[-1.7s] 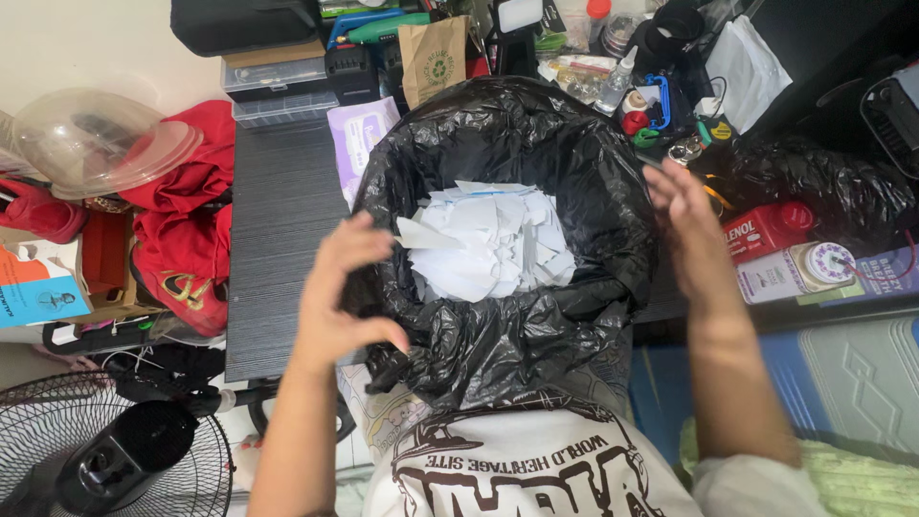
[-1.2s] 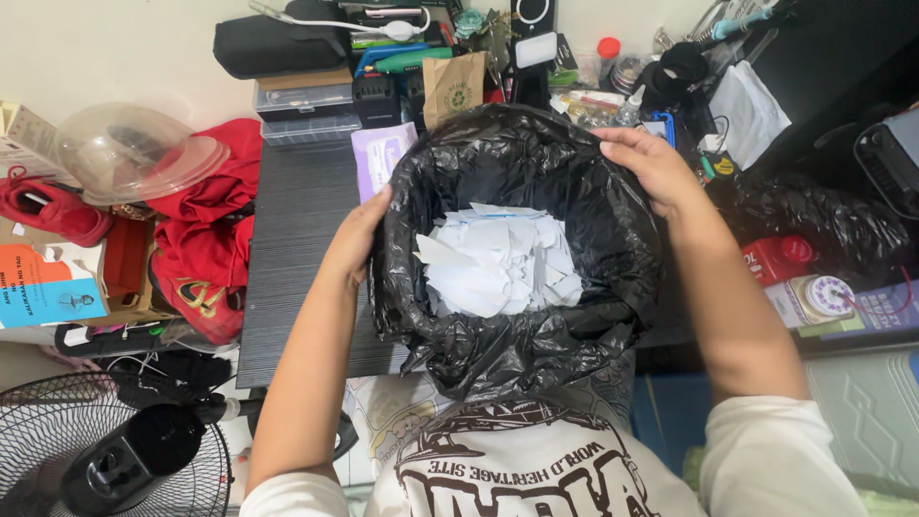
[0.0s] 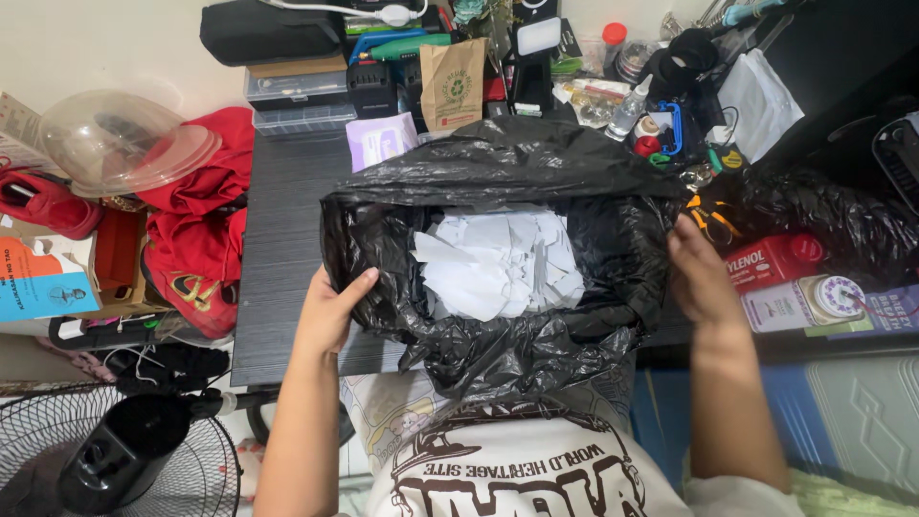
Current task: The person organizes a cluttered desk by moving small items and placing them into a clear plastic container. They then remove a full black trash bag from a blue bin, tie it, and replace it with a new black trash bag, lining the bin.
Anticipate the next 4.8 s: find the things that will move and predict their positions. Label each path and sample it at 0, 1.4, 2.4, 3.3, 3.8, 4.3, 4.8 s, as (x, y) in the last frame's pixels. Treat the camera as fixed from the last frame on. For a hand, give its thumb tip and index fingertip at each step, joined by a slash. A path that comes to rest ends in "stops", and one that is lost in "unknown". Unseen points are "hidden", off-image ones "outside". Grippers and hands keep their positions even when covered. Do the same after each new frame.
black trash bag with paper scraps: (503, 258) (503, 270) (506, 257) (502, 232) (507, 227) (529, 243) (526, 253)
left hand: (373, 275)/(367, 248) (392, 363)/(324, 316) (407, 322)/(407, 302) (475, 315)/(465, 186) (440, 264)/(415, 139) (432, 252)/(442, 247) (413, 252)/(443, 242)
right hand: (674, 241)/(667, 215) (764, 313)/(821, 253) (657, 310)/(674, 296) (597, 300)/(612, 187) (583, 254)/(613, 124) (588, 225)/(598, 112) (615, 197)/(588, 173)

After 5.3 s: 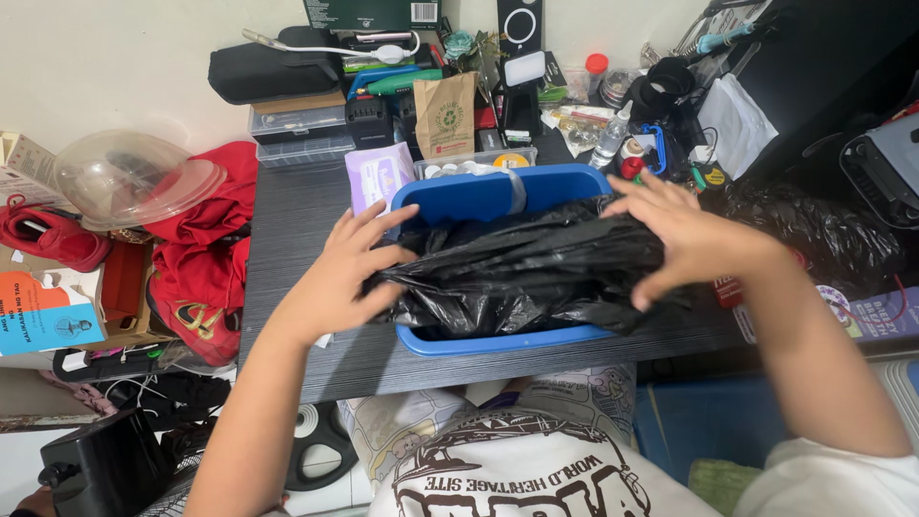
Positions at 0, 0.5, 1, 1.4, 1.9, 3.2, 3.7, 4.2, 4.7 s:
black trash bag with paper scraps: (524, 269) (515, 273) (509, 272) (479, 264) (549, 251) (506, 273) (475, 269) (504, 272) (510, 266)
left hand: (392, 295)/(412, 260) (369, 312)/(402, 266) (319, 275)/(341, 245) (350, 246)/(349, 224) (417, 285)/(360, 177) (459, 206)/(466, 182) (437, 199)/(450, 214) (468, 221)/(466, 230) (427, 192)/(423, 161)
right hand: (640, 307)/(601, 212) (666, 276)/(625, 220) (692, 242)/(672, 210) (490, 346)/(489, 171) (408, 254)/(409, 250) (449, 264)/(438, 242) (516, 325)/(475, 198) (608, 250)/(592, 220) (617, 235)/(611, 250)

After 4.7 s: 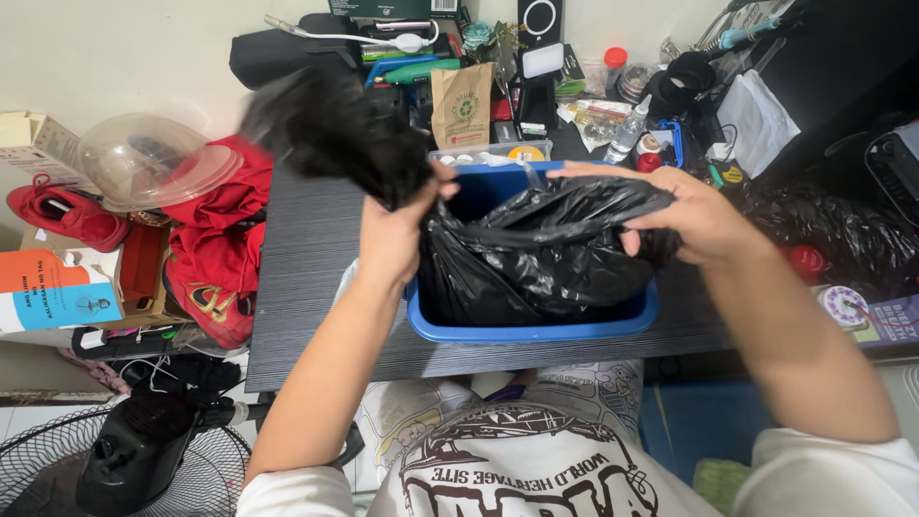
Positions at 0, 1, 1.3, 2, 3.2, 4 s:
left hand: (439, 180)/(436, 150) (508, 221)/(499, 198) (521, 243)/(513, 187) (501, 215)/(503, 213) (490, 236)/(485, 250) (463, 226)/(472, 200)
right hand: (627, 224)/(621, 240) (559, 144)/(558, 110) (553, 150)/(575, 81) (529, 220)/(587, 156) (532, 203)/(529, 178) (587, 174)/(532, 204)

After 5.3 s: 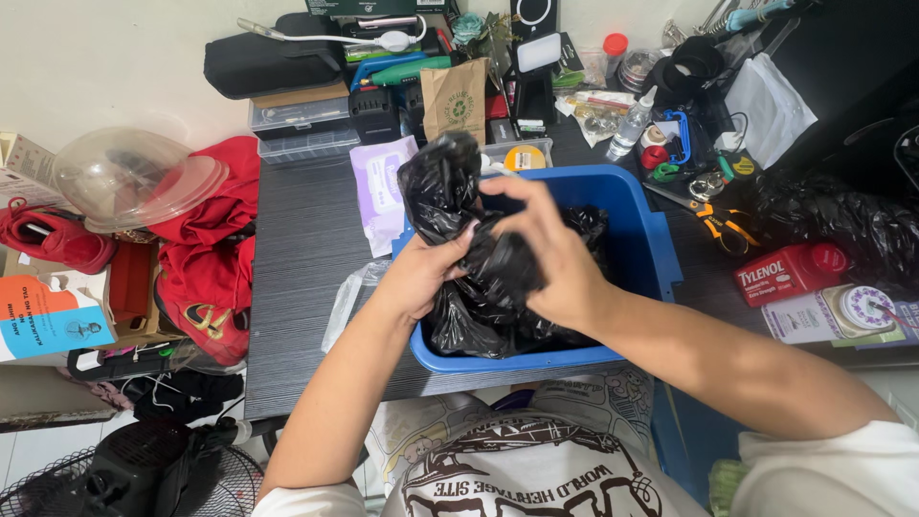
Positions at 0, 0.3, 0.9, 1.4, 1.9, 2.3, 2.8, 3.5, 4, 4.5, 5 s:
black trash bag with paper scraps: (495, 280) (516, 281) (493, 282) (496, 282) (496, 282) (506, 273) (515, 269) (531, 273) (528, 289) (522, 273) (524, 268)
clear plastic strip: (352, 290) (352, 290) (352, 290) (352, 290) (352, 290) (352, 290) (352, 290) (352, 290) (352, 290) (423, 242) (493, 195)
left hand: (469, 232)/(480, 223) (514, 268)/(502, 216) (482, 227)/(478, 235) (485, 228)/(482, 218) (469, 224)/(478, 214) (430, 202)/(459, 192) (397, 196)/(423, 213) (516, 237)/(478, 154) (529, 226)/(540, 173) (480, 190)/(514, 142) (469, 178)/(457, 175)
right hand: (495, 270)/(493, 226) (517, 215)/(525, 189) (514, 252)/(496, 206) (519, 247)/(512, 203) (503, 250)/(473, 233) (534, 196)/(510, 205) (631, 141)/(612, 170) (553, 192)/(544, 195) (503, 264)/(497, 199) (518, 222)/(494, 220) (561, 191)/(539, 169)

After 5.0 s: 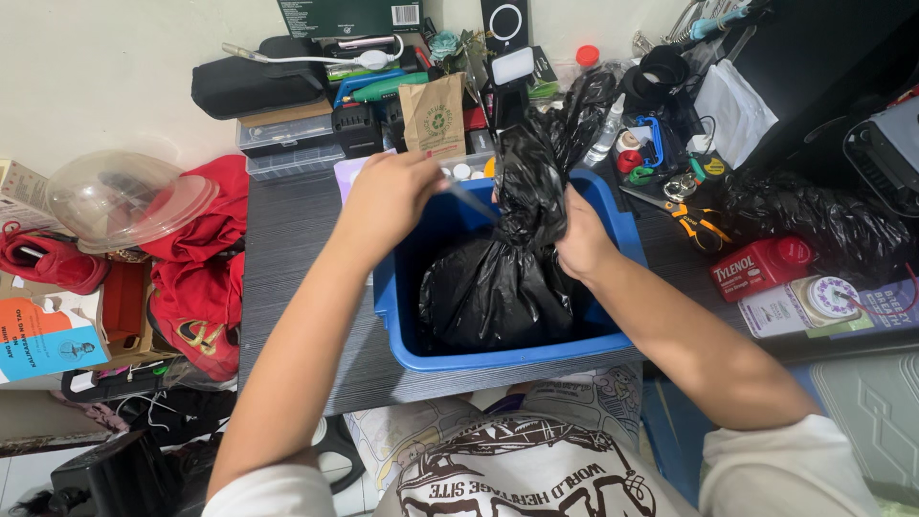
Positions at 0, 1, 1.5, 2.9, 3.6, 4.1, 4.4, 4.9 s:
black trash bag with paper scraps: (505, 270) (511, 263) (502, 281) (527, 277) (511, 281) (513, 273) (514, 289) (509, 277)
clear plastic strip: (471, 200) (526, 298) (439, 337) (656, 194) (620, 227) (500, 249) (516, 264) (525, 226)
left hand: (447, 183)/(435, 181) (512, 314)/(511, 297) (520, 258)/(521, 244) (522, 295)/(535, 233) (499, 258)/(481, 141) (475, 273)/(467, 262) (520, 237)/(517, 223) (466, 164)/(468, 154)
right hand: (537, 193)/(515, 172) (491, 222)/(504, 186) (527, 257)/(511, 214) (553, 139)/(499, 155) (496, 256)/(483, 248) (508, 213)/(505, 173) (496, 236)/(489, 188) (510, 262)/(500, 225)

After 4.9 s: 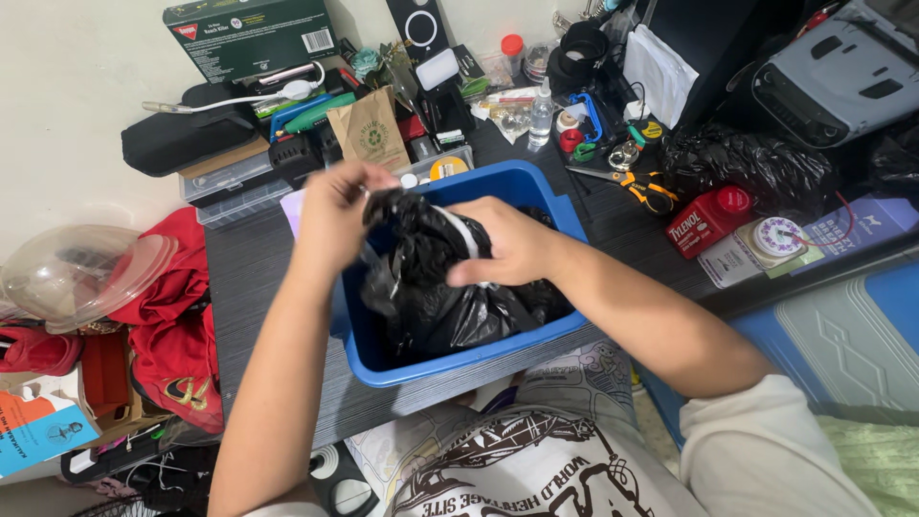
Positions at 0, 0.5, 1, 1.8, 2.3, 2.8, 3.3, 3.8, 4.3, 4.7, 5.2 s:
black trash bag with paper scraps: (452, 287) (487, 274) (486, 284) (478, 274) (519, 246) (846, 341) outside (791, 382) (698, 378) (688, 360) (684, 356)
clear plastic strip: (459, 234) (482, 288) (485, 232) (499, 187) (715, 210) outside outside (802, 395) (713, 369) hidden hidden
left hand: (396, 184)/(397, 173) (465, 256)/(462, 246) (464, 277)/(474, 239) (443, 250)/(427, 242) (470, 215)/(474, 147) outside outside (790, 391)/(810, 366) (723, 390)/(733, 329) (713, 372)/(721, 316) (709, 368)/(718, 313)
right hand: (448, 273)/(436, 238) (452, 225)/(444, 165) (492, 227)/(473, 185) (473, 181)/(469, 120) (533, 227)/(539, 173) outside outside (798, 385)/(848, 357) (686, 363)/(696, 347) (664, 347)/(681, 330) (671, 352)/(681, 338)

